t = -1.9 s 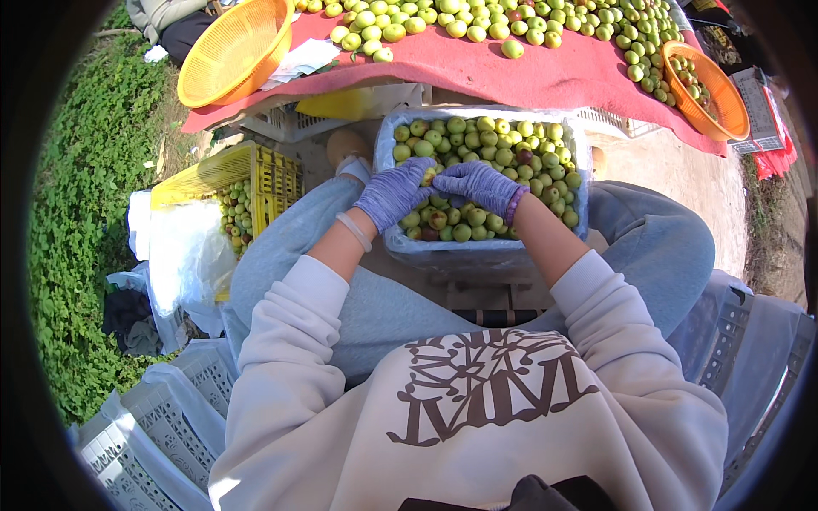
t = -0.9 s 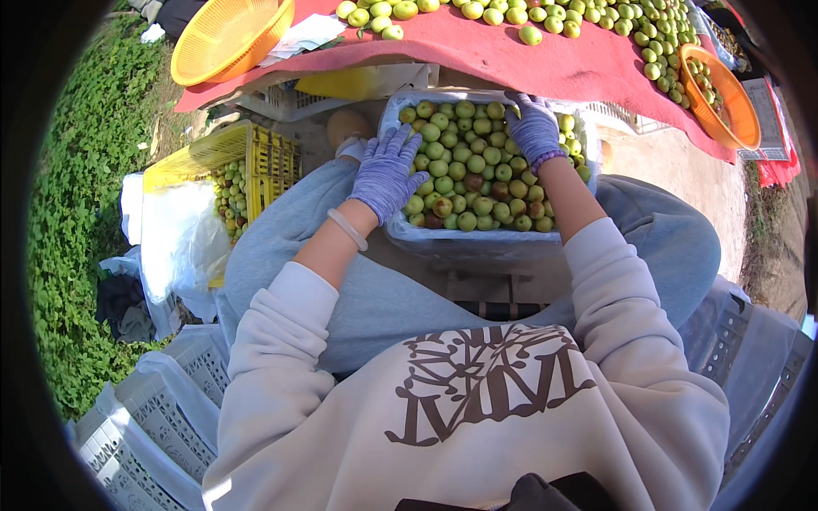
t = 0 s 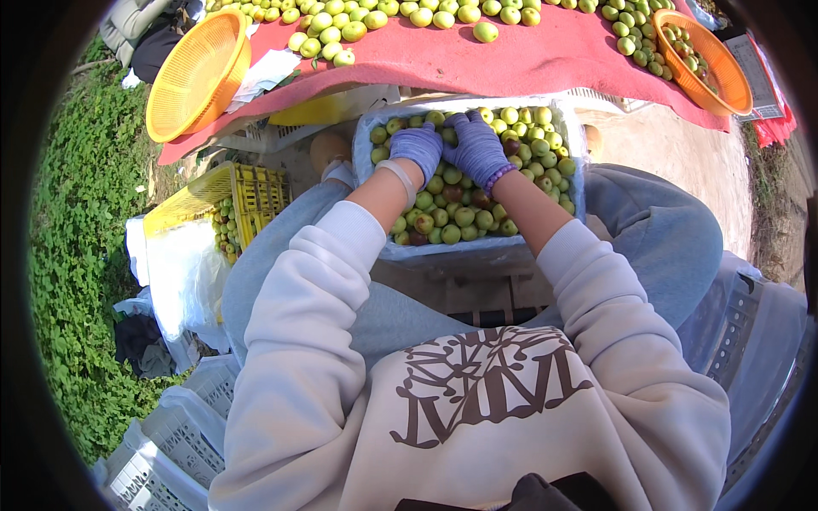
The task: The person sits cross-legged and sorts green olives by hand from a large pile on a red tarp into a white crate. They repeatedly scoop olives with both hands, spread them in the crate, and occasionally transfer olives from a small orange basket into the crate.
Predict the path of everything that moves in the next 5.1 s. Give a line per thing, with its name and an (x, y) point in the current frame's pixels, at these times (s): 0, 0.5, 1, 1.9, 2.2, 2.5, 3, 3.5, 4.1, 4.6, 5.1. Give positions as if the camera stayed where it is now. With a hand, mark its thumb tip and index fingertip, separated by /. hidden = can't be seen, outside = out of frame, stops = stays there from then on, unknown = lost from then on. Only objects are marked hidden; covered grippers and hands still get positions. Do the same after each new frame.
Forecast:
left hand: (427, 144)/(429, 143) (432, 156)/(435, 150) (431, 162)/(436, 148) (388, 174)/(378, 138) (412, 169)/(393, 133) (411, 172)/(392, 135) (431, 173)/(429, 140) (443, 196)/(430, 164) (424, 169)/(431, 151) (422, 178)/(423, 162) (423, 166)/(425, 144)
right hand: (444, 144)/(449, 123) (453, 140)/(457, 121) (450, 145)/(454, 125) (474, 142)/(483, 123) (480, 145)/(487, 124) (445, 141)/(444, 125) (499, 125)/(504, 112) (460, 170)/(459, 149) (463, 172)/(469, 151) stops

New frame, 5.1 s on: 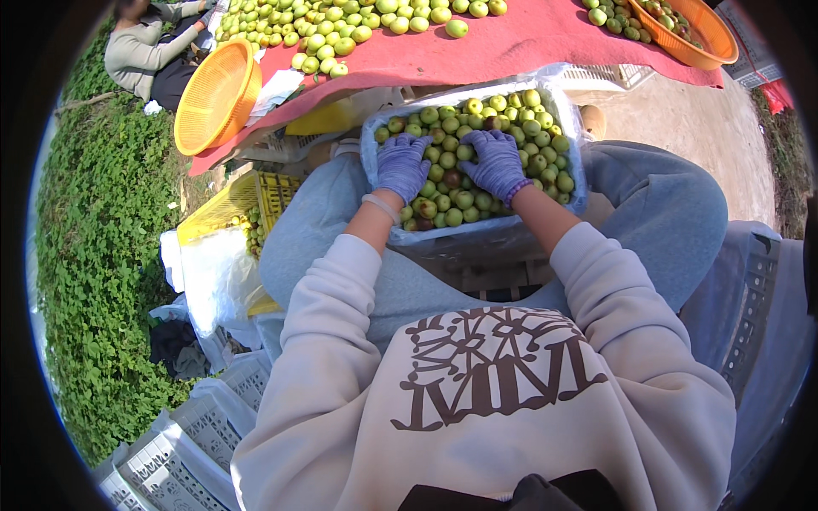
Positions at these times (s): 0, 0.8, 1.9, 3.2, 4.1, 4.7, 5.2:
left hand: (426, 159)/(426, 139) (238, 205)/(204, 204) (412, 167)/(404, 160) (438, 181)/(422, 146) (464, 184)/(448, 145) (448, 169)/(451, 151) (455, 166)/(451, 144)
right hand: (464, 164)/(466, 141) (431, 161)/(438, 146) (435, 164)/(436, 147) (465, 117)/(467, 101) (472, 152)/(483, 136) (482, 128)/(483, 124) (474, 145)/(482, 134)

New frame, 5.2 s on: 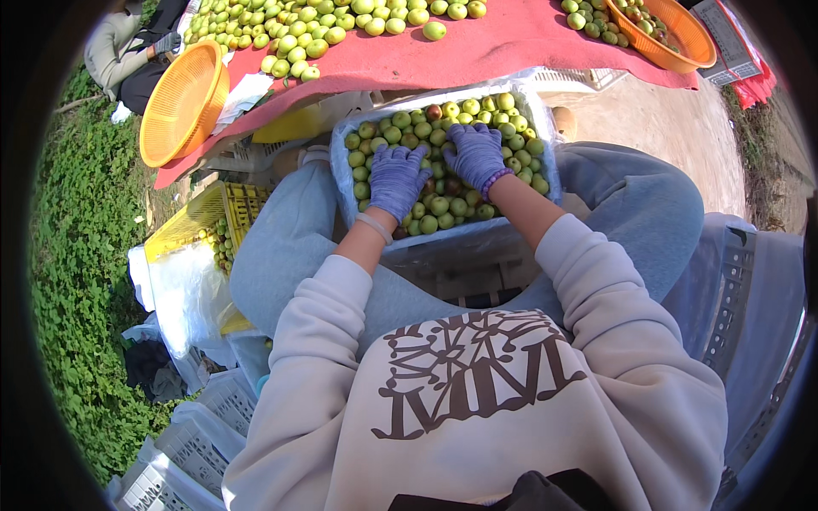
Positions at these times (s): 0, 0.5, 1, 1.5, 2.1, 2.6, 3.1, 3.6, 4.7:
green olive: hidden hidden hidden hidden (465, 138) (202, 217) hidden hidden hidden
green olive: hidden hidden hidden hidden (490, 144) (486, 148) (474, 136) hidden hidden
left hand: (427, 171)/(423, 149) (434, 172)/(416, 154) (436, 171)/(428, 150) (444, 168)/(442, 144) (462, 148)/(456, 128) (210, 206)/(198, 207) (371, 178)/(361, 164) (390, 190)/(381, 178) (391, 174)/(392, 181)
right hand: (447, 149)/(454, 139) (497, 146)/(506, 128) (496, 147)/(504, 128) (480, 135)/(484, 122) (462, 154)/(466, 130) (479, 153)/(474, 133) (465, 146)/(478, 123) (488, 118)/(486, 129) (477, 165)/(485, 153)

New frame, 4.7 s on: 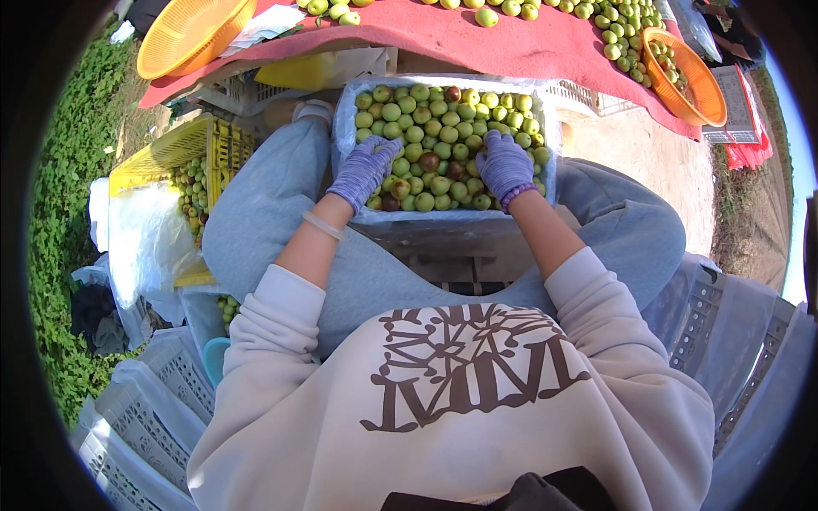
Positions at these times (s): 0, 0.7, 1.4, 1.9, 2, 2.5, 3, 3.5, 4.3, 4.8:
left hand: (397, 143)/(394, 151) (397, 141)/(391, 148) (397, 144)/(392, 154) (398, 147)/(389, 153) (399, 147)/(390, 153) (401, 150)/(391, 156) (382, 133)/(402, 141) (147, 167)/(153, 178) (384, 140)/(383, 139) (390, 146)/(389, 143)
right hand: (480, 156)/(490, 146) (485, 147)/(483, 130) (515, 107)/(510, 109) (488, 124)/(496, 115) (490, 124)/(497, 116) (511, 137)/(503, 116) (393, 181)/(388, 157) (517, 165)/(516, 148) (495, 130)/(508, 123) (509, 119)/(518, 112)

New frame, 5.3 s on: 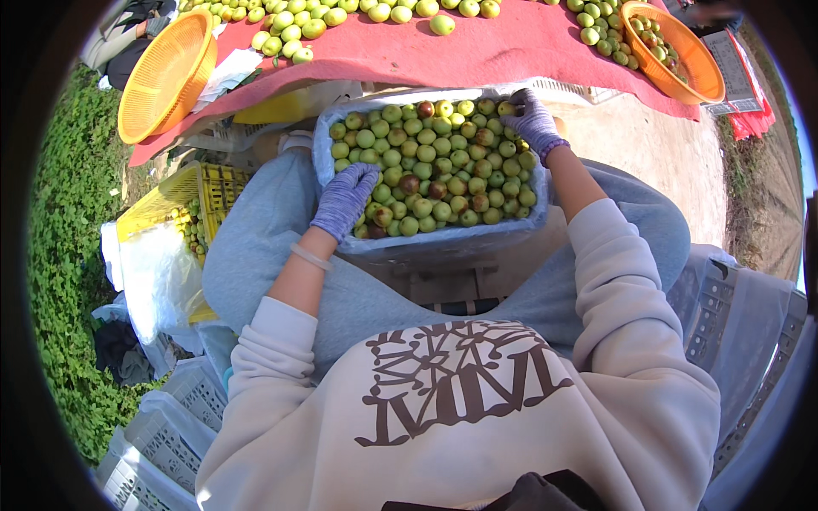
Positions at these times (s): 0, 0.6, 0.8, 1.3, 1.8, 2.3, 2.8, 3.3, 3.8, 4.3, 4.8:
yellow-green olive: (506, 109) (529, 103) (516, 108) (502, 103) (504, 108) (502, 109) (501, 108) hidden hidden hidden hidden
left hand: (375, 175)/(375, 171) (377, 177)/(376, 173) (378, 178)/(377, 173) (380, 181)/(380, 175) (383, 183)/(382, 177) (385, 185)/(382, 178) (385, 186)/(382, 178) (387, 188)/(385, 178) (383, 182)/(382, 175) (380, 178)/(378, 172) (364, 172)/(361, 160)
right hand: (500, 119)/(507, 103) (520, 105)/(522, 96) (506, 118)/(518, 98) (496, 115)/(503, 98) (499, 117)/(503, 100) (495, 119)/(497, 98) (498, 112)/(504, 100) (492, 128)/(502, 97) (531, 129)/(529, 117) (526, 177)/(526, 157) (444, 179)/(450, 153)

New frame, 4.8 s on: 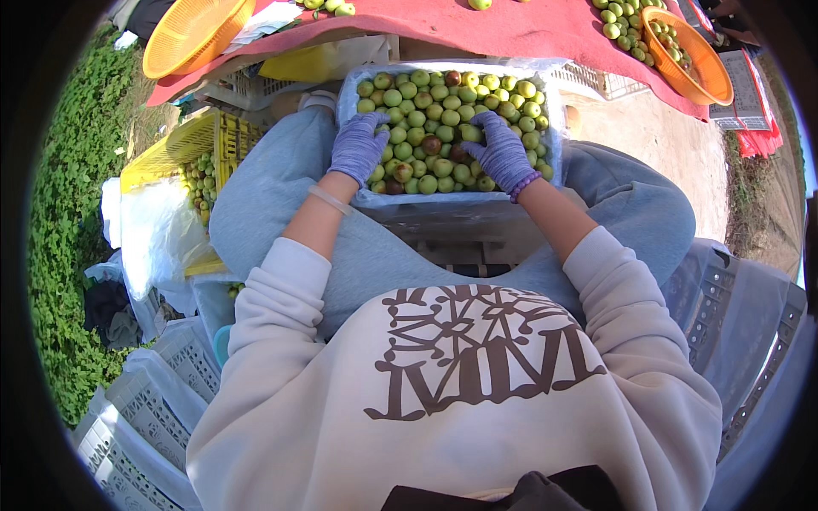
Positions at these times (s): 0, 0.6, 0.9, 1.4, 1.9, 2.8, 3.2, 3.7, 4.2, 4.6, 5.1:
red-brown and green olive: (432, 144) (432, 144) (427, 145) (421, 150) (417, 143) (420, 145) (228, 119) hidden hidden hidden hidden
green olive: hidden hidden hidden hidden hidden hidden hidden hidden (440, 138) (452, 130) (453, 126)
left hand: (386, 131)/(384, 120) (402, 172)/(391, 154) (407, 185)/(394, 165) (409, 184)/(396, 162) (428, 159)/(417, 128) (429, 162)/(420, 136) (253, 125)/(230, 114) (392, 169)/(383, 146) (423, 194)/(423, 171) (424, 197)/(427, 174) (430, 197)/(424, 173)
right hand: (464, 146)/(472, 122) (450, 129)/(449, 120) (425, 153)/(436, 134) (421, 158)/(432, 136) (430, 127)/(413, 143) (430, 131)/(422, 155) (477, 125)/(482, 128) (447, 171)/(442, 152) (447, 142)/(435, 121) (466, 119)/(438, 130) (453, 126)/(450, 117)

